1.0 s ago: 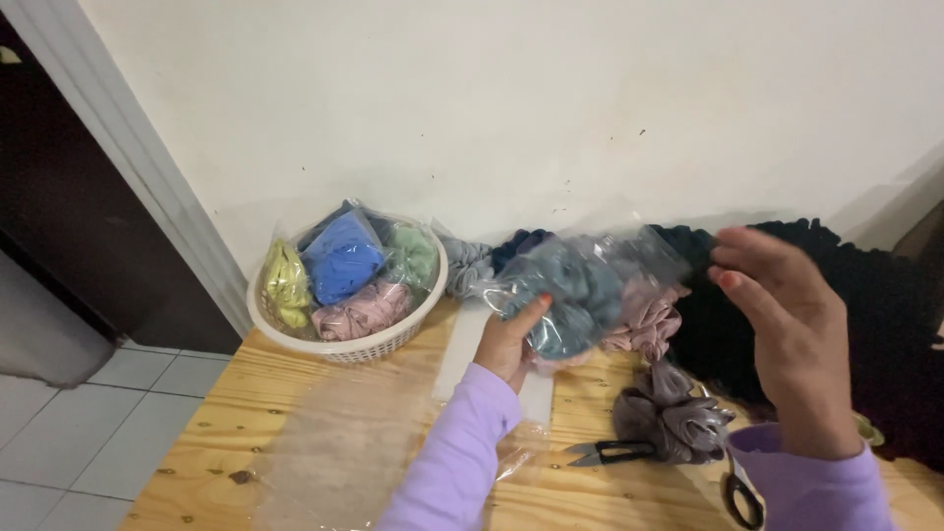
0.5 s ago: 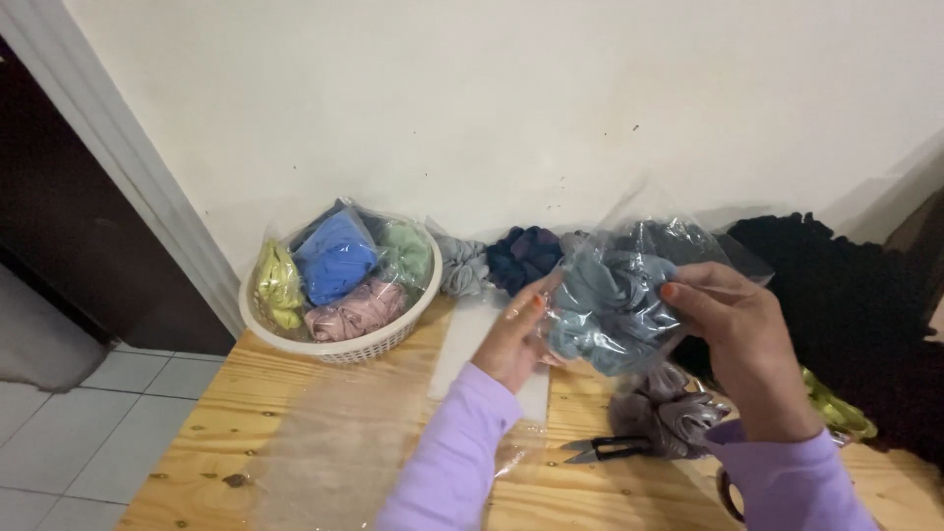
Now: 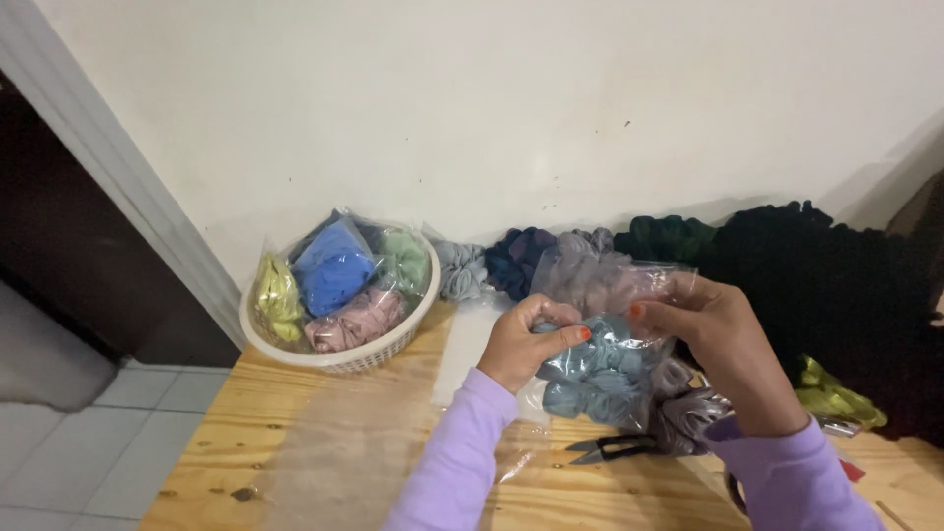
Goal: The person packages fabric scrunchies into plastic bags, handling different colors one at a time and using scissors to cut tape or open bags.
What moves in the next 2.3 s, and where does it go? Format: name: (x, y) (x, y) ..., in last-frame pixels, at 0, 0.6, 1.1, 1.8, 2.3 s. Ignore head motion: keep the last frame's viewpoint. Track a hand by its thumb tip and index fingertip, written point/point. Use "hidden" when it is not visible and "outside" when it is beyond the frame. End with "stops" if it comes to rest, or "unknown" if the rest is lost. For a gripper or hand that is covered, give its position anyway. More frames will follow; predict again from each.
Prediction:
gray-blue scrunchie in clear plastic bag: (605, 354) (607, 352) (606, 354) (596, 364) (592, 375)
left hand: (586, 333)/(573, 324) (576, 320)/(581, 302) (571, 326)/(578, 305) (554, 326)/(565, 304) (520, 347)/(528, 341)
right hand: (632, 308)/(628, 317) (622, 320)/(622, 308) (619, 312)/(617, 300) (625, 320)/(613, 306) (647, 325)/(633, 333)

